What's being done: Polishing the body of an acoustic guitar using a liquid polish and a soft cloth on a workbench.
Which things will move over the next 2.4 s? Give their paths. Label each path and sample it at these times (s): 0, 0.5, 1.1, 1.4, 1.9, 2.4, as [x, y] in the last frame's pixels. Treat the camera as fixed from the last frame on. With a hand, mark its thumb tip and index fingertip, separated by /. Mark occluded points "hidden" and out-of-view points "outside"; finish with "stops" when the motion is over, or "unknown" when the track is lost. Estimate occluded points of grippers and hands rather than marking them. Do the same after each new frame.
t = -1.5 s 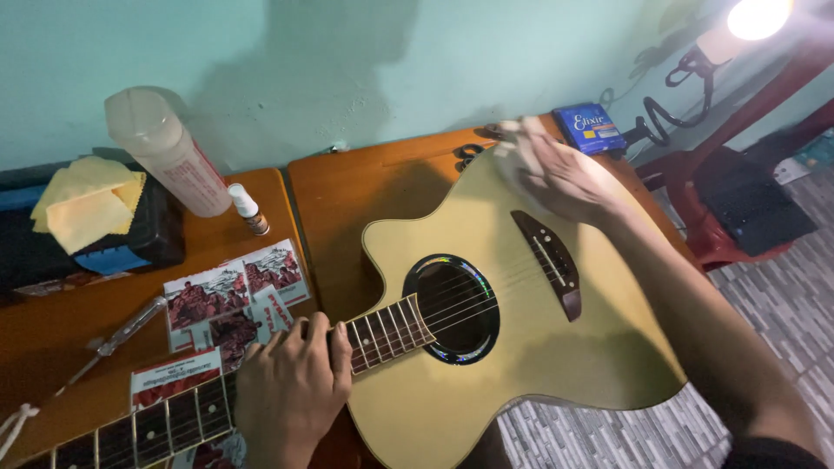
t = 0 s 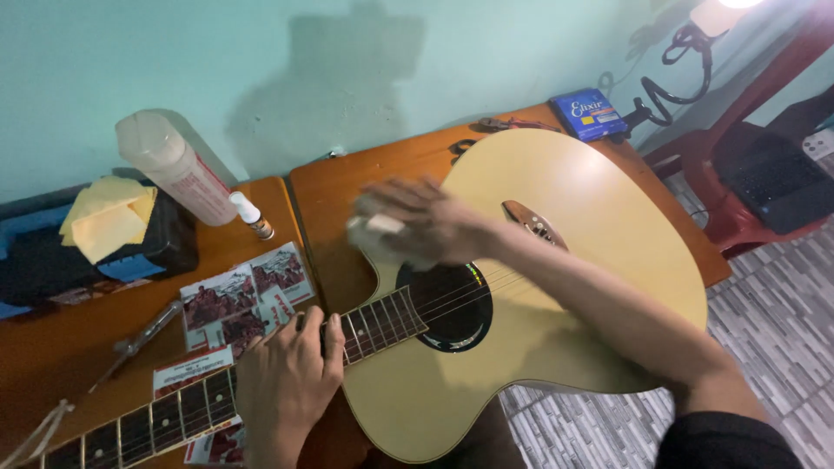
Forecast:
white polishing cloth: [375, 234] [614, 246] [466, 173] [336, 260] [502, 156] [636, 283]
right hand: [383, 244]/[356, 210] [622, 268]/[599, 221] [478, 197]/[459, 159] [350, 272]/[324, 237] [518, 195]/[496, 157] [652, 320]/[626, 278]

